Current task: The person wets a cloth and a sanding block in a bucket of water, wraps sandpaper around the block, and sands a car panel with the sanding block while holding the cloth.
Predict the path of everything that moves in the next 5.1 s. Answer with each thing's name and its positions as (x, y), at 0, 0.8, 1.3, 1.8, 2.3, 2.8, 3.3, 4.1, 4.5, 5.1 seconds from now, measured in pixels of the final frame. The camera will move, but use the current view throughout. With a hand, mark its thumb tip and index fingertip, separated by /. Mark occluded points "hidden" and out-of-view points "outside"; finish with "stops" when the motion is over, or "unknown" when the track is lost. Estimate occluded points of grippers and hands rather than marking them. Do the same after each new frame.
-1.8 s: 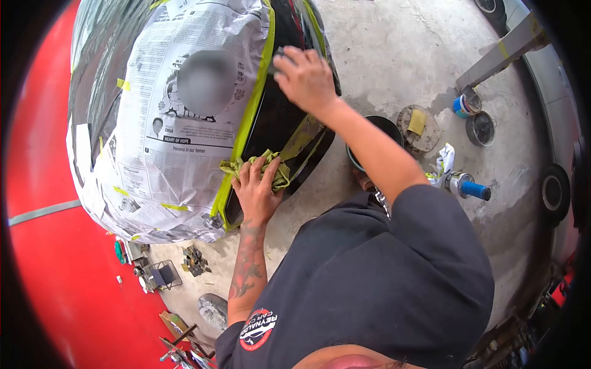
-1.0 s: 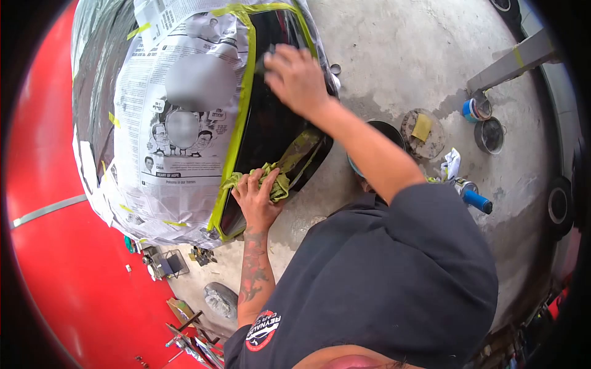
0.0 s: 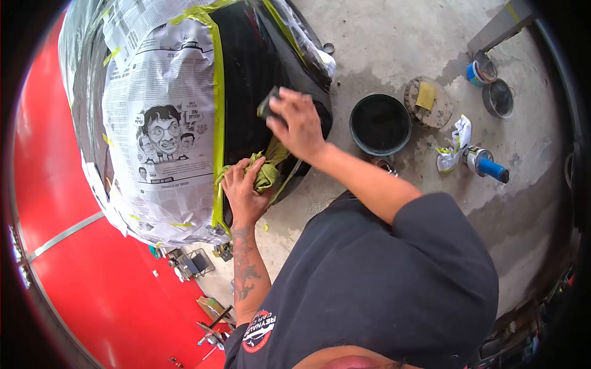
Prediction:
dark sanding block: (271, 104) (284, 73) (258, 18) (239, 12) (249, 4) (220, 13) (221, 14) (221, 9) (241, 86) (242, 53)
right hand: (273, 119)/(274, 103) (281, 87)/(285, 71) (254, 31)/(259, 19) (237, 19)/(243, 7) (242, 12)/(251, 3) (219, 20)/(224, 8) (217, 20)/(223, 10) (220, 21)/(224, 11) (242, 100)/(236, 84) (242, 71)/(240, 53)

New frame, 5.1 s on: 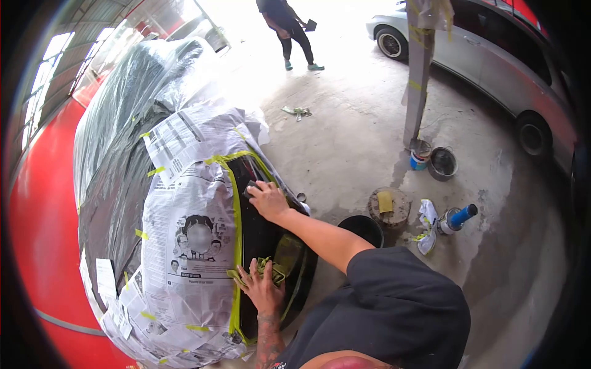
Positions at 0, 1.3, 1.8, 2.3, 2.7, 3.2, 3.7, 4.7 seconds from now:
yellow-green cloth: (266, 271) (270, 278) (241, 239) (263, 269) (265, 270) stops
dark sanding block: (251, 189) (256, 220) (257, 229) (273, 204) (282, 199) (276, 202) (268, 201) (264, 219)
left hand: (280, 280)/(269, 263) (274, 283)/(268, 269) (246, 244)/(237, 228) (263, 275)/(264, 260) (268, 276)/(266, 262) stops
right hand: (252, 202)/(249, 189) (260, 233)/(256, 220) (260, 243)/(257, 231) (271, 213)/(274, 202) (276, 211)/(280, 202) (274, 211)/(277, 200) (267, 214)/(269, 201) (266, 232)/(264, 217)

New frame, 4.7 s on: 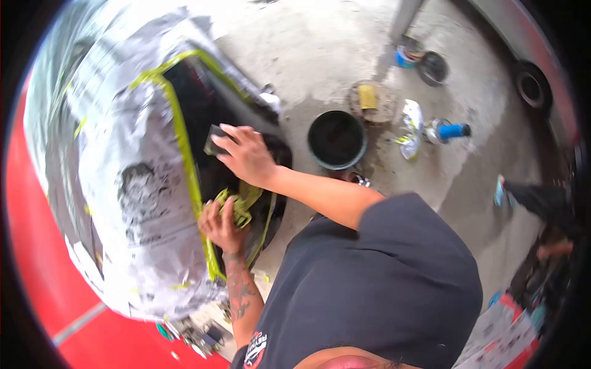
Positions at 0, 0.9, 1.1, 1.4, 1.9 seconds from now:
dark sanding block: (217, 140) (194, 117) (202, 150) (201, 144) (195, 121)
right hand: (223, 157)/(217, 138) (201, 137)/(189, 124) (211, 160)/(194, 152) (205, 154)/(192, 143) (197, 134)/(187, 119)

